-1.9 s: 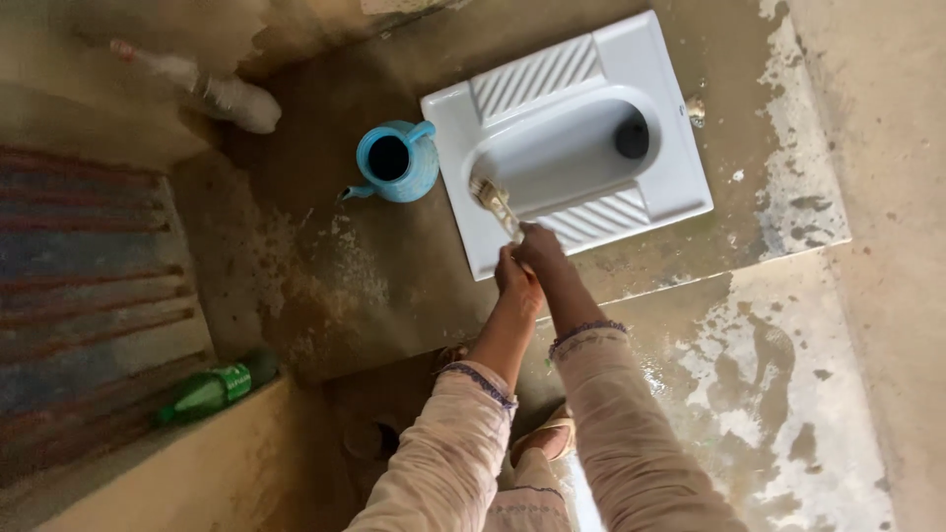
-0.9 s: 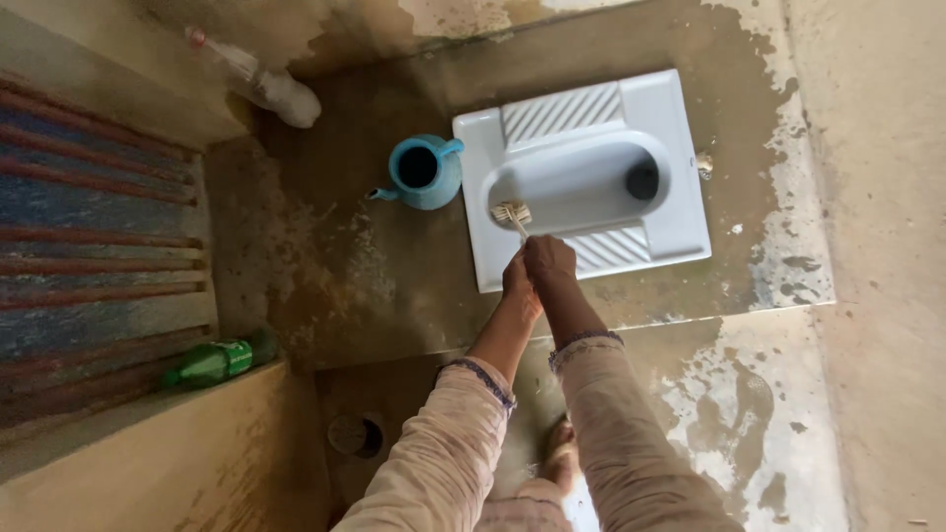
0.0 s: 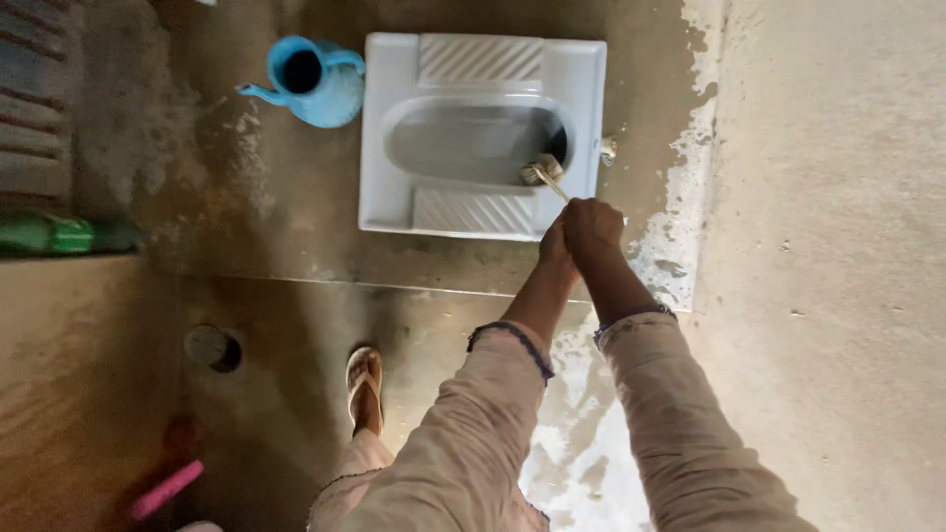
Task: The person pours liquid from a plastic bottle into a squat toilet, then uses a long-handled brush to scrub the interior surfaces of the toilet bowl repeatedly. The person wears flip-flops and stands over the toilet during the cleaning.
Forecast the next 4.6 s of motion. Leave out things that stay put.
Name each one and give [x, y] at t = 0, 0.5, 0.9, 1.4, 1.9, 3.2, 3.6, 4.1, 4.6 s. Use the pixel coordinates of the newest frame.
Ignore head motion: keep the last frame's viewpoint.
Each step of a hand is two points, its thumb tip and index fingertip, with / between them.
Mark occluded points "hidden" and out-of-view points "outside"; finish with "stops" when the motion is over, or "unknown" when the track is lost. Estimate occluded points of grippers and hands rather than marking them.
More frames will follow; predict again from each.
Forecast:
cream long-handled toilet brush: [551, 183] [529, 184] [453, 177] [419, 151] [500, 135] [504, 189] [426, 193] [491, 220] [448, 233]
left hand: [562, 211]/[576, 195] [538, 199]/[554, 189] [491, 202]/[483, 190] [445, 188]/[434, 181] [504, 180]/[510, 179] [500, 250]/[518, 230] [448, 240]/[452, 233] [493, 272]/[504, 263] [458, 283]/[469, 280]
right hand: [575, 219]/[578, 221] [546, 208]/[551, 207] [490, 205]/[478, 189] [447, 190]/[447, 184] [504, 177]/[492, 169] [511, 246]/[521, 223] [450, 241]/[460, 232] [480, 289]/[491, 264] [450, 300]/[458, 278]

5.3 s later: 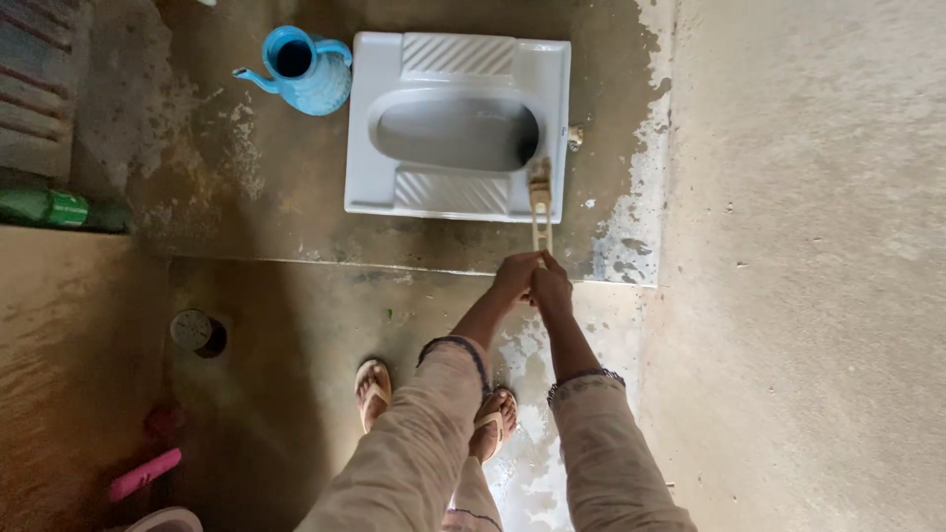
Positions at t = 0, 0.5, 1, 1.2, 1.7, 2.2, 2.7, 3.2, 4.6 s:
cream long-handled toilet brush: [541, 214] [495, 194] [421, 180] [393, 171] [363, 194] [358, 175] [356, 121] [367, 70] [398, 45]
left hand: [537, 261]/[548, 253] [477, 248]/[487, 238] [419, 217]/[429, 224] [394, 203]/[406, 210] [372, 234]/[384, 237] [373, 219]/[377, 219] [354, 171]/[361, 164] [369, 126]/[374, 121] [389, 118]/[400, 111]
right hand: [538, 275]/[545, 249] [476, 252]/[495, 227] [419, 249]/[432, 236] [397, 232]/[406, 221] [368, 249]/[376, 241] [368, 229]/[377, 221] [359, 203]/[377, 173] [354, 139]/[379, 114] [379, 118]/[399, 95]

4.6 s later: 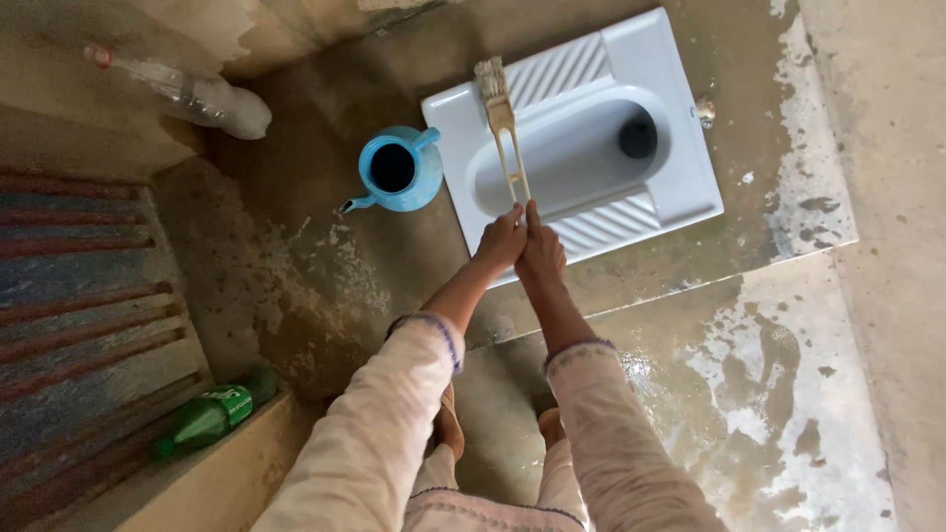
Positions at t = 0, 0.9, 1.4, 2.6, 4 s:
cream long-handled toilet brush: [506, 140] [584, 108] [640, 112] [677, 185] [691, 204]
left hand: [521, 222]/[521, 204] [600, 185]/[595, 168] [643, 178]/[636, 157] [643, 284]/[645, 252] [670, 302]/[671, 271]
right hand: [519, 231]/[530, 197] [596, 195]/[611, 164] [634, 190]/[656, 157] [629, 281]/[667, 259] [666, 304]/[698, 275]

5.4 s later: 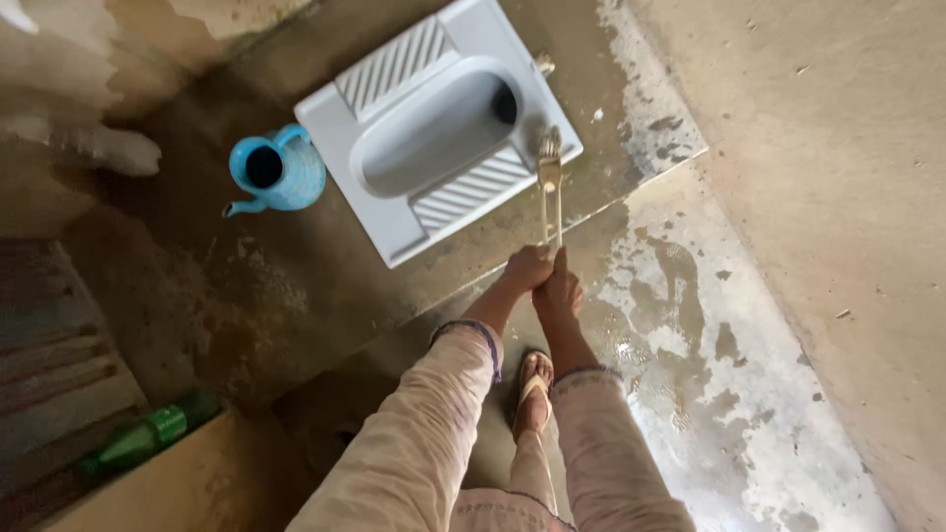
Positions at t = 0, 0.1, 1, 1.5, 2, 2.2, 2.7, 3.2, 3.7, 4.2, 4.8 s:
cream long-handled toilet brush: [550, 192] [544, 188] [515, 197] [441, 240] [424, 247] [407, 275] [408, 245] [402, 229] [414, 218] [484, 181] [501, 177]
left hand: [546, 266]/[547, 253] [548, 267]/[546, 248] [518, 278]/[516, 253] [473, 316]/[463, 293] [459, 321]/[452, 299] [440, 346]/[436, 323] [433, 303]/[435, 296] [432, 293]/[428, 277] [459, 269]/[450, 254] [515, 257]/[505, 234] [537, 255]/[524, 234]
right hand: [542, 261]/[555, 265] [556, 252]/[536, 273] [506, 283]/[528, 252] [470, 326]/[475, 286] [459, 335]/[463, 291] [446, 360]/[447, 312] [433, 327]/[446, 283] [432, 308]/[441, 266] [462, 279]/[460, 243] [508, 269]/[523, 230] [531, 267]/[542, 227]

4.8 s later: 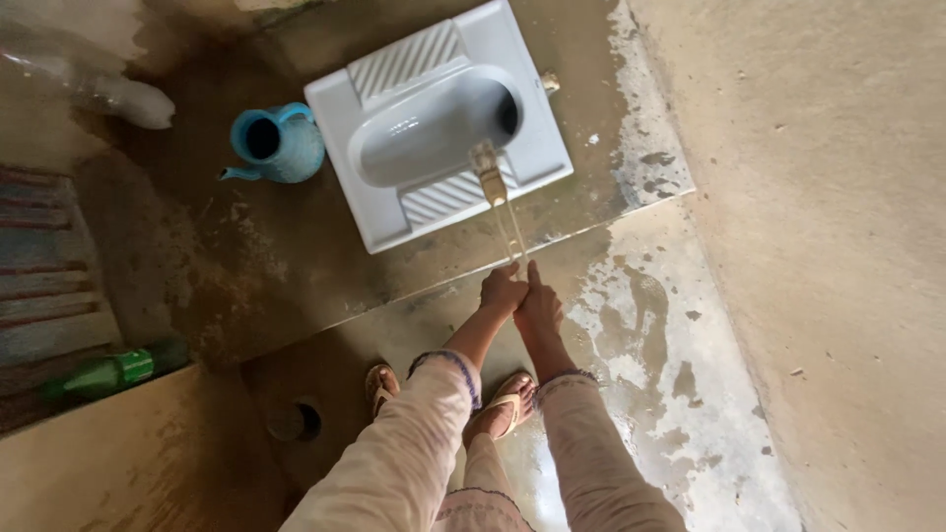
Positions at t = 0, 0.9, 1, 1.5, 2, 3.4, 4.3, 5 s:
cream long-handled toilet brush: [500, 207] [556, 186] [556, 173] [559, 149] [555, 115] [496, 60] [413, 104] [371, 150]
left hand: [523, 285]/[515, 263] [560, 251]/[563, 236] [561, 240]/[566, 227] [564, 219]/[577, 210] [570, 191]/[582, 171] [536, 128]/[528, 100] [461, 159]/[448, 137] [426, 193]/[409, 175]
right hand: [516, 295]/[532, 259] [566, 251]/[587, 227] [564, 242]/[575, 221] [573, 219]/[582, 215] [581, 180]/[587, 170] [529, 109]/[527, 99] [447, 137]/[444, 126] [406, 164]/[423, 159]

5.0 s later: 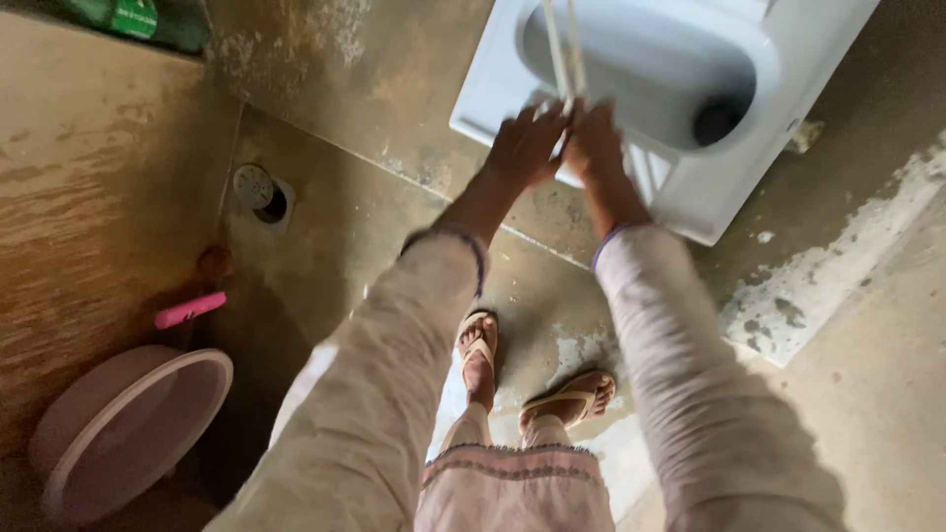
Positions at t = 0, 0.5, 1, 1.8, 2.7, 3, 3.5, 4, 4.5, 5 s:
cream long-handled toilet brush: [562, 37] [594, 77] [742, 126] [705, 220] [610, 152] [565, 91] [591, 70] [661, 112] [568, 104] [549, 136]
left hand: [561, 150]/[567, 112] [606, 180]/[613, 153] [726, 220]/[748, 198] [696, 302]/[690, 298] [608, 221]/[615, 205] [563, 137]/[578, 134] [592, 116]/[594, 103] [641, 167]/[647, 160] [581, 168]/[589, 164] [555, 228]/[547, 199]
right hand: [577, 96]/[599, 103] [616, 162]/[623, 132] [748, 211]/[775, 184] [689, 301]/[701, 296] [614, 228]/[626, 215] [566, 162]/[579, 135] [600, 112]/[600, 105] [643, 165]/[640, 169] [590, 149]/[581, 152] [548, 227]/[556, 209]

